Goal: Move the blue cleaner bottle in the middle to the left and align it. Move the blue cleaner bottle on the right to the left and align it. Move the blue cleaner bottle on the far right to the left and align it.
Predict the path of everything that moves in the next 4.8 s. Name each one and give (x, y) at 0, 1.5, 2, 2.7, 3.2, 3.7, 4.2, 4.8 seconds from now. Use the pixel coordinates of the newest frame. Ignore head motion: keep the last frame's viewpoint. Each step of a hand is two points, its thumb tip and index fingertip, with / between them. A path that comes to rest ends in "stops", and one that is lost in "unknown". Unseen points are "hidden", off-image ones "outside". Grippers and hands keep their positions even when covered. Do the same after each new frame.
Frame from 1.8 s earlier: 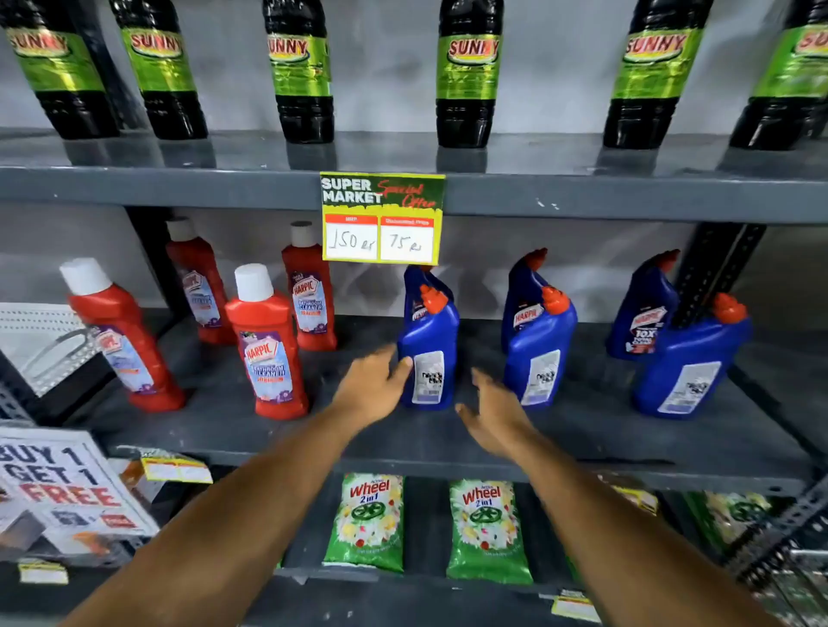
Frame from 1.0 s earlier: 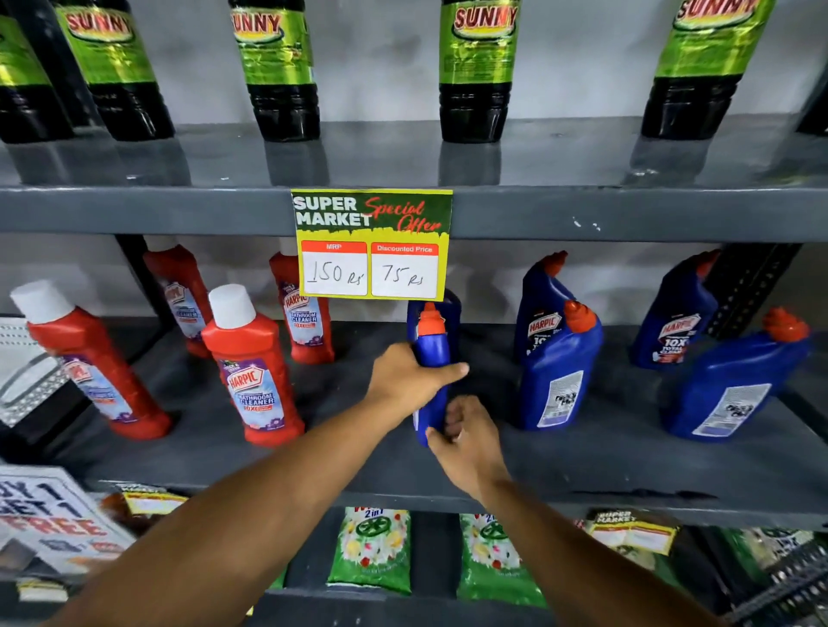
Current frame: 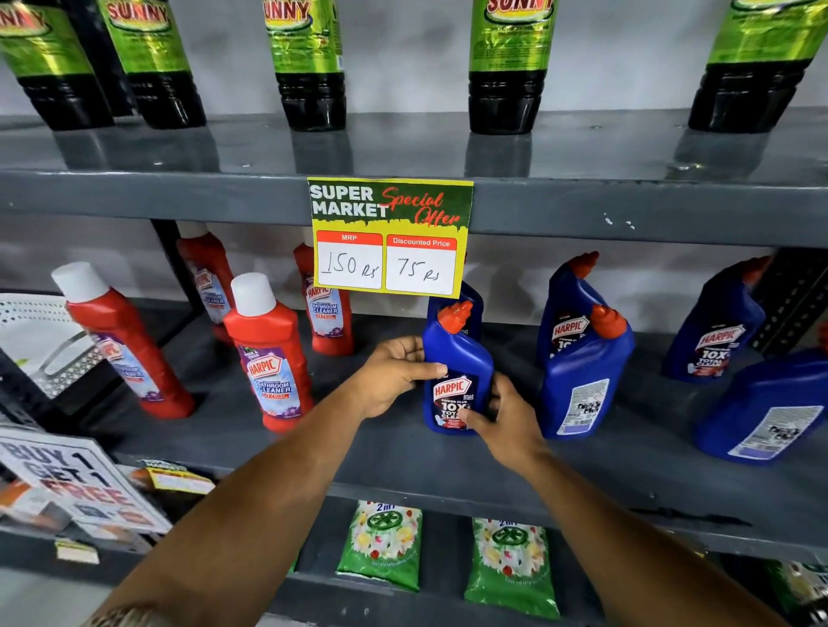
blue Harpic cleaner bottle: (585, 378) (588, 377) (596, 390) (606, 388) stops
blue Harpic cleaner bottle: (772, 402) (772, 402) (772, 402) (772, 402) (772, 402) (772, 402) (772, 402) (793, 393)
left hand: (445, 376)/(447, 351) (579, 356)/(578, 372) (678, 368)/(622, 369) (613, 377)/(609, 351) (607, 371)/(604, 347) (610, 370)/(606, 343) (613, 310)/(560, 288) outside/(798, 386)
right hand: (461, 415)/(478, 375) (586, 418)/(597, 383) (600, 446)/(607, 422) (602, 435)/(613, 394) (600, 435)/(618, 396) (602, 435)/(619, 396) (629, 434)/(651, 398) (771, 436)/(793, 401)

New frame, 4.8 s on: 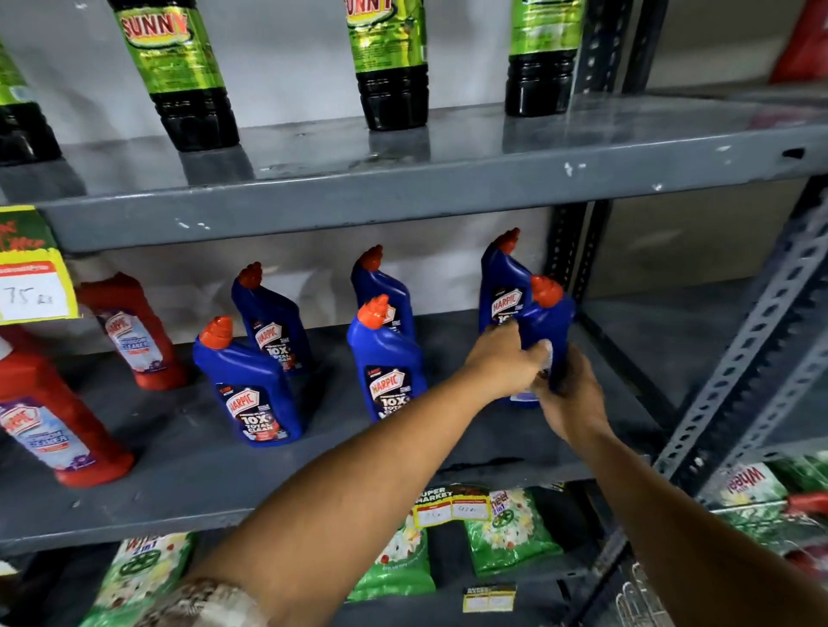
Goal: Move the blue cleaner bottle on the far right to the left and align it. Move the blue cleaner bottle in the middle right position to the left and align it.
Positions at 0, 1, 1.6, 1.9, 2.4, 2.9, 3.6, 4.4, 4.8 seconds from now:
left hand: (550, 343)/(532, 334) (552, 339)/(545, 325) (531, 380)/(531, 356) (521, 391)/(529, 366) (512, 404)/(526, 371) (518, 408)/(525, 371) (378, 433)/(392, 391) (371, 450)/(379, 390) (236, 460)/(219, 433)
right hand: (533, 380)/(549, 346) (559, 379)/(572, 326) (579, 383)/(572, 341) (577, 395)/(563, 350) (568, 402)/(560, 345) (566, 407)/(558, 345) (426, 425)/(421, 375) (429, 429)/(427, 380) (349, 461)/(330, 429)

